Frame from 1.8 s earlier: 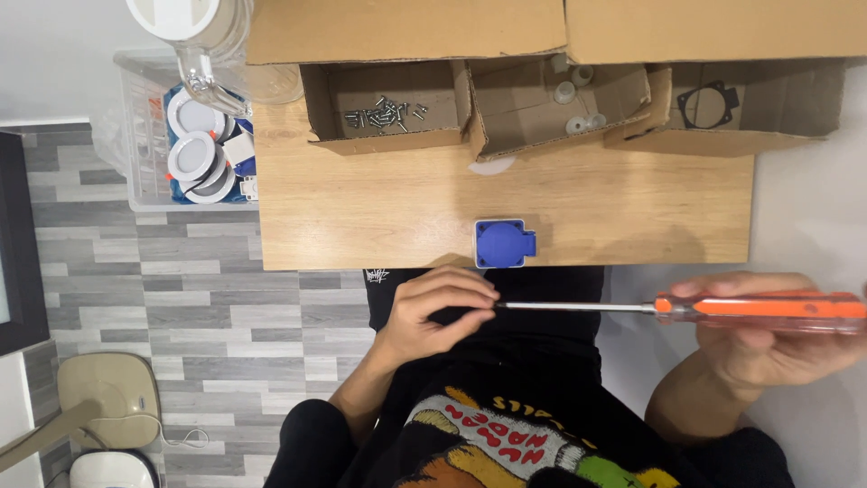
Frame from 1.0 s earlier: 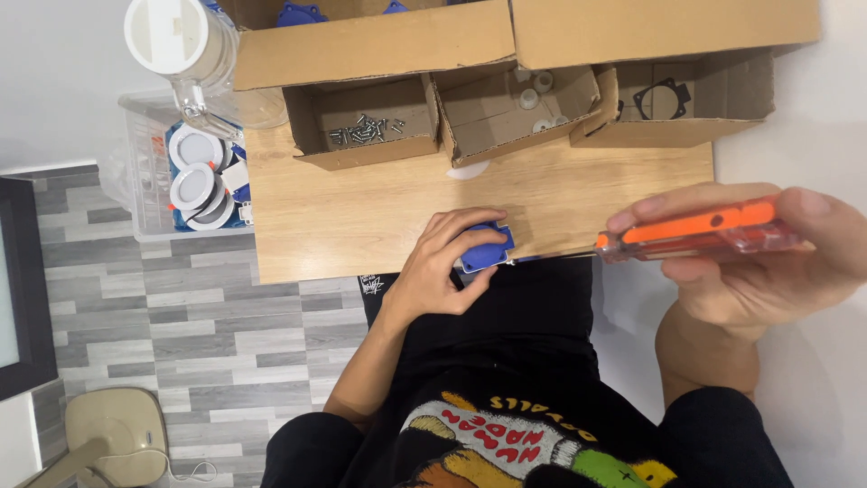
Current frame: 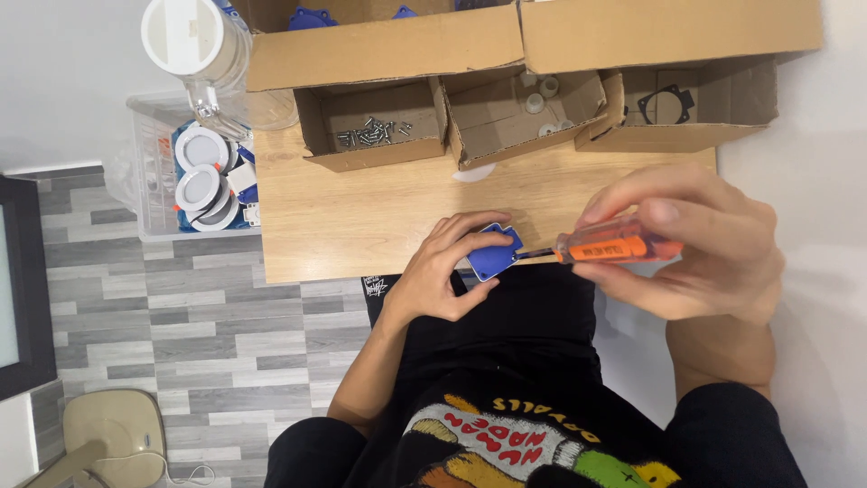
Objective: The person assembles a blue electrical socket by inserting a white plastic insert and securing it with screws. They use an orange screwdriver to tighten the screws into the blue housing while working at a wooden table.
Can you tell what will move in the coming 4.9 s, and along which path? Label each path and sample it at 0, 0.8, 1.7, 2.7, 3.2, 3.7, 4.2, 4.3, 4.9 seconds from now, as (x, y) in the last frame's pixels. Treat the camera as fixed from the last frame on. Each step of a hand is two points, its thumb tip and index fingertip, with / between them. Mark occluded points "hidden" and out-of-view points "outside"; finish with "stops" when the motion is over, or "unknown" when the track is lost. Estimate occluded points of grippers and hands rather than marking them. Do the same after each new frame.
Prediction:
orange-handled screwdriver: (596, 247) (596, 253) (587, 259) (573, 270) (563, 265) (567, 271) (562, 261) (559, 261) (615, 244)
right hand: (581, 263)/(647, 211) (619, 261)/(628, 227) (579, 281)/(601, 230) (545, 283)/(575, 225) (560, 281)/(562, 222) (527, 302)/(580, 230) (573, 282)/(565, 231) (560, 282)/(562, 233) (589, 266)/(609, 206)

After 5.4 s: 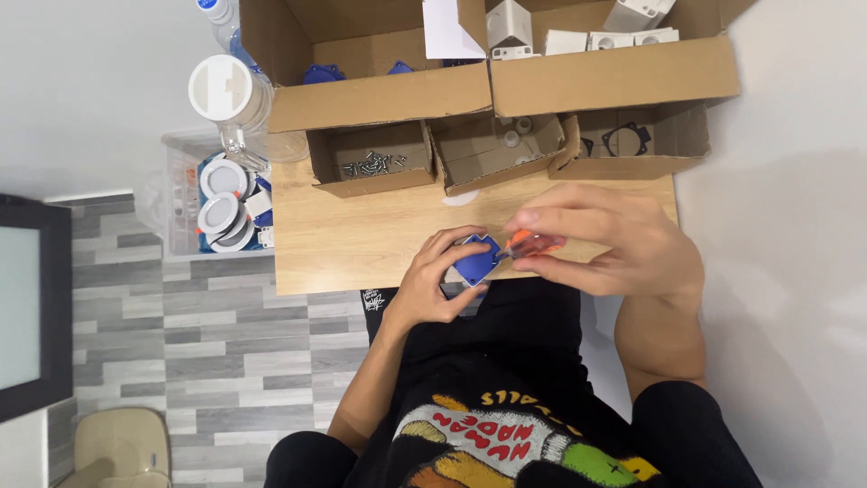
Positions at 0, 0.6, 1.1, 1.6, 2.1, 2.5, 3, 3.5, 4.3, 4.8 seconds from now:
orange-handled screwdriver: (527, 244) (520, 251) (516, 247) (523, 234) (527, 156) (432, 129) (426, 133) (513, 171) (579, 245) (593, 238)
blue-lidded electrical socket: (475, 260) (473, 262) (473, 259) (470, 250) (472, 243) (468, 236) (469, 236) (472, 243) stops
small metal screw: hidden hidden hidden hidden hidden hidden hidden (377, 142) (429, 229) (428, 228)
left hand: (487, 284)/(489, 248) (484, 286)/(487, 248) (486, 285)/(486, 244) (492, 278)/(479, 234) (492, 272)/(477, 228) (487, 259)/(477, 222) (491, 259)/(479, 220) (472, 270)/(443, 219) (435, 235)/(421, 213) (428, 234)/(423, 227)
right hand: (518, 265)/(526, 222) (539, 255)/(507, 217) (514, 271)/(517, 226) (505, 248)/(533, 218) (581, 165)/(642, 132) (455, 144)/(471, 122) (449, 141)/(462, 123) (568, 190)/(604, 176) (651, 262)/(688, 243) (679, 253)/(706, 231)

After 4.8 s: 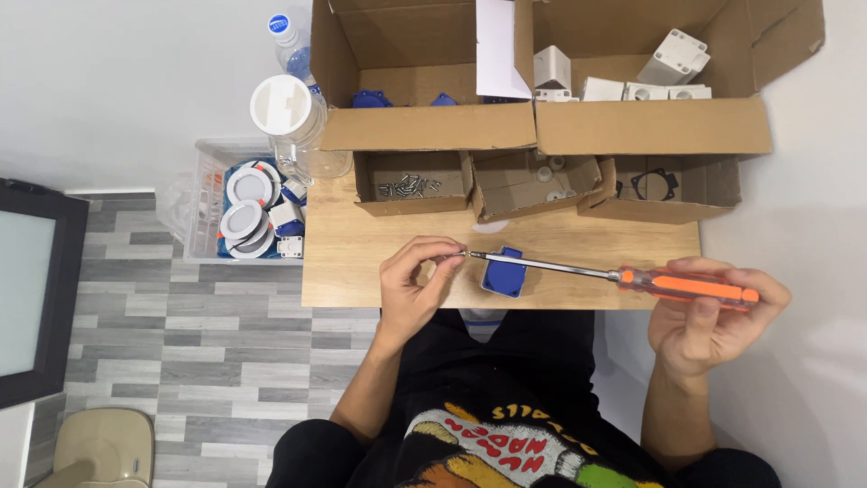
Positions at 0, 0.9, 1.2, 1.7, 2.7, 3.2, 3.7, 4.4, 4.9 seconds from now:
orange-handled screwdriver: (623, 277) (623, 280) (626, 283) (682, 283) (618, 260) (591, 253) (594, 261) (596, 253) (594, 261)
small metal screw: (465, 253) (467, 260) (471, 265) (566, 303) (536, 274) stops
left hand: (464, 259)/(460, 252) (466, 267)/(466, 263) (470, 272)/(471, 267) (510, 304)/(520, 272) (520, 301)/(522, 261) stops
right hand: (710, 299)/(735, 279) (710, 299)/(733, 280) (710, 301)/(735, 278) (733, 285)/(796, 256) (646, 270)/(678, 229) (604, 267)/(625, 222) (554, 278)/(607, 213) (569, 267)/(612, 216) (594, 276)/(604, 225)

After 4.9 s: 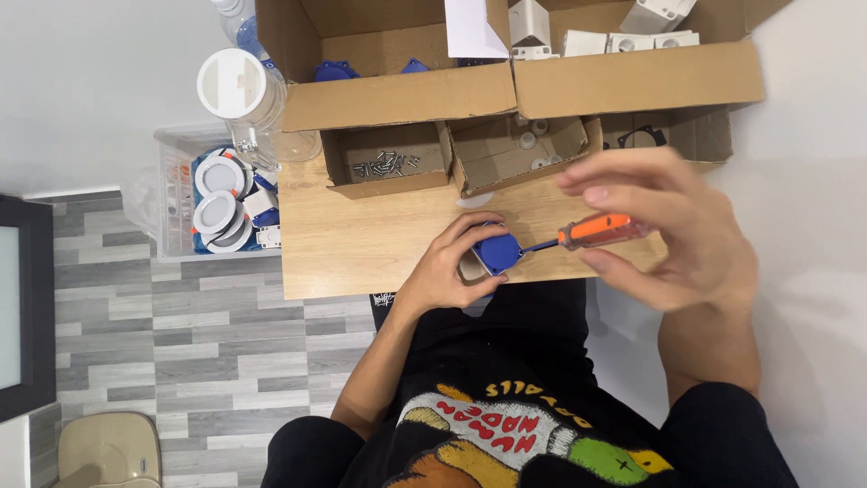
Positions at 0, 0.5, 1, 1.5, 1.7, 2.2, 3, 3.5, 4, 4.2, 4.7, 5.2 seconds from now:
right hand: (585, 250)/(594, 195) (572, 254)/(593, 196) (558, 249)/(596, 192) (567, 255)/(593, 205) (545, 246)/(597, 191) (607, 247)/(614, 187) (563, 269)/(600, 198) (580, 265)/(602, 211) (569, 258)/(601, 211) (605, 252)/(574, 214) (564, 259)/(607, 210) (611, 253)/(611, 207)

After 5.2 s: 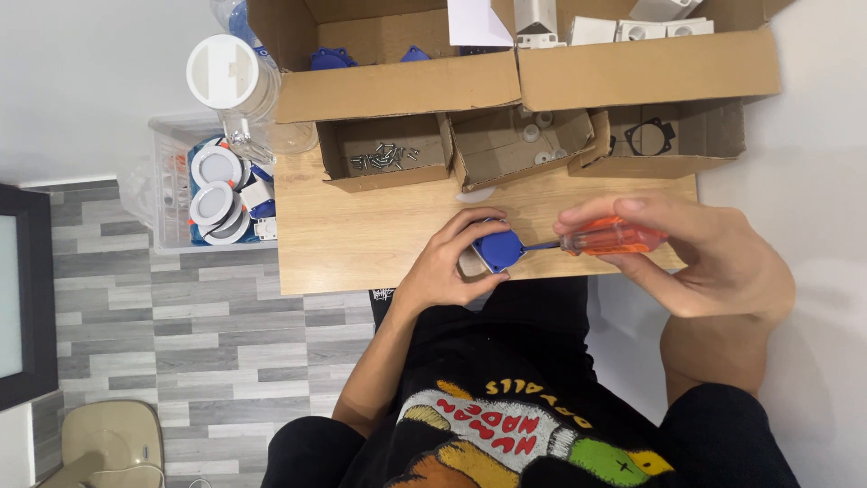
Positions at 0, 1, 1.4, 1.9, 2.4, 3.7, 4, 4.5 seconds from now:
orange-handled screwdriver: (593, 240) (590, 244) (583, 235) (584, 242) (584, 236) (598, 238) (654, 226) (467, 138)
blue-lidded electrical socket: (497, 249) (496, 251) (494, 253) (495, 253) (495, 253) (495, 245) (490, 243) (489, 229)
left hand: (510, 274)/(509, 227) (509, 278)/(509, 228) (509, 282)/(509, 230) (509, 283)/(509, 231) (509, 283)/(510, 230) (507, 273)/(505, 224) (504, 271)/(498, 221) (504, 260)/(490, 207)
right hand: (616, 252)/(619, 206) (614, 248)/(614, 200) (571, 255)/(607, 188) (608, 251)/(604, 192) (571, 258)/(606, 195) (606, 259)/(644, 198) (701, 234)/(709, 192) (498, 150)/(527, 125)

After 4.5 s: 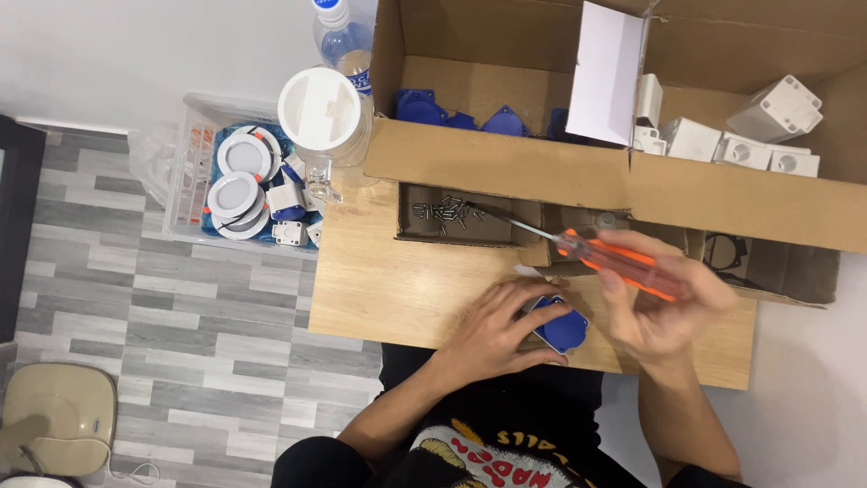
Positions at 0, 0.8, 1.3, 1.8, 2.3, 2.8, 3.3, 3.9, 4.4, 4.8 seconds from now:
orange-handled screwdriver: (576, 247) (619, 281) (685, 355) (682, 374) (684, 377) (689, 383) (705, 393) (770, 455) (784, 430) (748, 413)
blue-lidded electrical socket: (558, 325) (566, 340) (568, 349) (568, 349) (568, 349) (568, 349) (568, 349) (570, 350) (563, 357) (563, 362)
small metal screw: hidden (489, 226) (512, 298) (509, 332) (512, 336) (515, 339) (523, 343) (604, 450) (629, 411) (628, 407)
left hand: (568, 362)/(566, 305) (568, 375)/(560, 310) (501, 329)/(495, 289) (512, 336)/(513, 313) (514, 335)/(515, 324) (514, 336)/(514, 325) (521, 337)/(521, 328) (568, 371)/(584, 354) (568, 380)/(588, 341) (577, 403)/(586, 344)
right hand: (607, 268)/(653, 260) (669, 310)/(729, 315) (771, 393)/(824, 394) (771, 408)/(827, 403) (774, 412)/(833, 408) (784, 421)/(840, 413) (795, 430)/(862, 430) (825, 465)/outside (810, 439)/outside (753, 414)/outside

